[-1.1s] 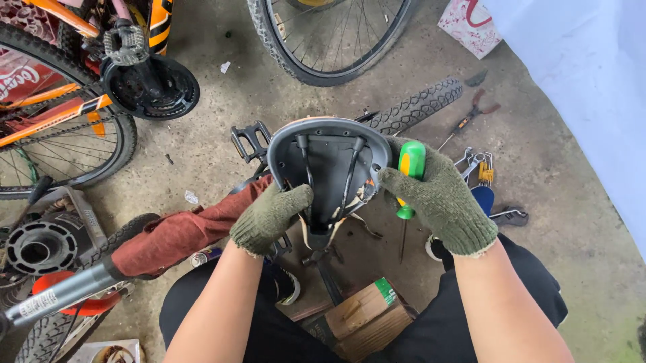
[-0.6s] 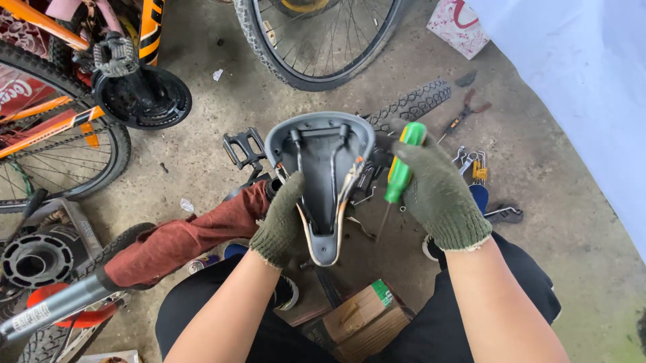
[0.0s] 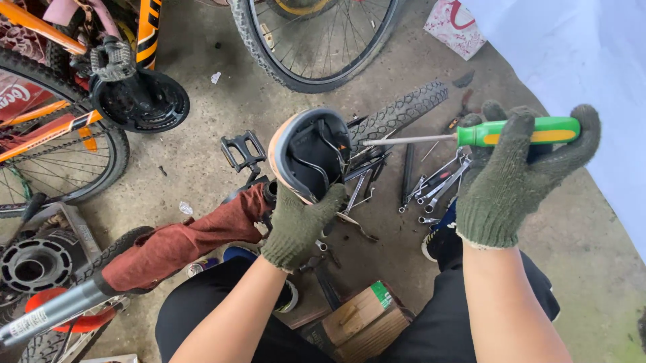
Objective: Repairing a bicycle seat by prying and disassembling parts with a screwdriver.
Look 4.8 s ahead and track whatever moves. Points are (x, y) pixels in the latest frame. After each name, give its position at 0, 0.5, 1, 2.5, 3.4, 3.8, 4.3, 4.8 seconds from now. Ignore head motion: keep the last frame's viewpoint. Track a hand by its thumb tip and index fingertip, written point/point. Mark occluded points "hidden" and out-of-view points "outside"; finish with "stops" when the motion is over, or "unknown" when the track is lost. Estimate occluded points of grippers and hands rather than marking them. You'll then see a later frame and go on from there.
green and yellow screwdriver: (482, 135) (473, 134) (468, 134) (456, 132) (447, 126) (452, 128) (440, 129) (437, 132)
right hand: (516, 122)/(584, 108) (510, 120)/(570, 110) (506, 118)/(566, 110) (471, 127)/(564, 111) (481, 147)/(545, 102) (479, 135)/(553, 99) (471, 136)/(517, 112) (478, 145)/(518, 102)

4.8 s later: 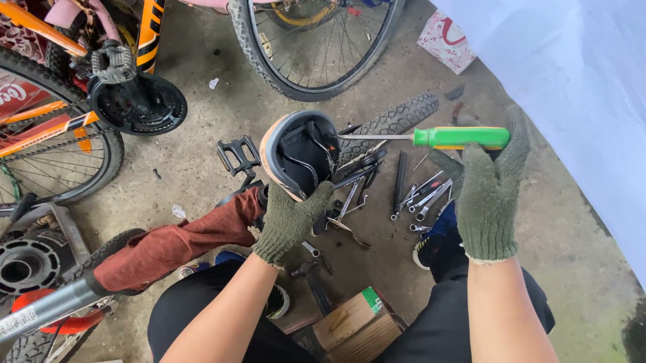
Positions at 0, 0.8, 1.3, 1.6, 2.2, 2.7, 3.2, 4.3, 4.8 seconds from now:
bicycle saddle with grey underside: (300, 156) (295, 154) (292, 152) (288, 151) (285, 149) (288, 151) stops
green and yellow screwdriver: (432, 137) (424, 143) (420, 141) (417, 145) stops
left hand: (324, 191)/(308, 161) (320, 190)/(297, 158) (313, 189)/(286, 152) stops
right hand: (470, 151)/(508, 111) (467, 147)/(480, 134) (457, 153)/(475, 125) (461, 144)/(471, 134) (455, 148)/(478, 122) (478, 136)/(472, 138) (465, 152)/(496, 111) (462, 142)/(483, 114) (469, 146)/(475, 134)

